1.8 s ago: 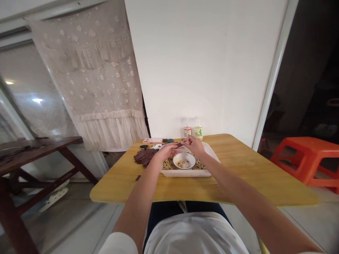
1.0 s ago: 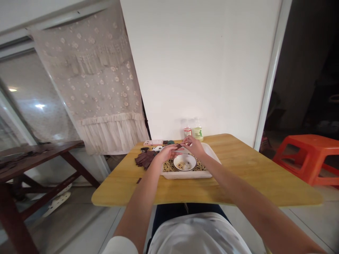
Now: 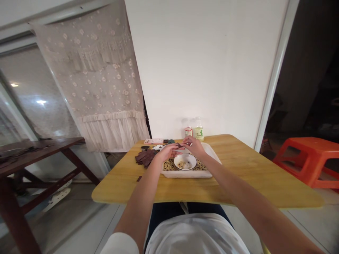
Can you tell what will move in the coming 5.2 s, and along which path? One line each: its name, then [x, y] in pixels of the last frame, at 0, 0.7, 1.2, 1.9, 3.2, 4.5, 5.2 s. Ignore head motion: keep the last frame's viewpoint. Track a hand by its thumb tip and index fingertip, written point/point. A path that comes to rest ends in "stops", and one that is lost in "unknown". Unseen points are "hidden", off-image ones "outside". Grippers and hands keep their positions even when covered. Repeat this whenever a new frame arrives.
right hand: [181, 144]/[184, 143] [180, 145]/[184, 144] [184, 143]/[190, 144] [182, 145]/[189, 146] [184, 142]/[193, 144] stops

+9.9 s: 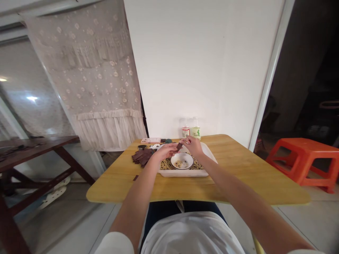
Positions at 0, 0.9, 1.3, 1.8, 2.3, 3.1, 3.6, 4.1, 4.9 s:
right hand: [181, 142]/[190, 144] [181, 143]/[189, 146] [180, 143]/[189, 146] [180, 143]/[189, 146] [181, 143]/[189, 146] [179, 145]/[185, 148] [179, 145]/[185, 147] [179, 144]/[186, 147] [179, 145]/[183, 146]

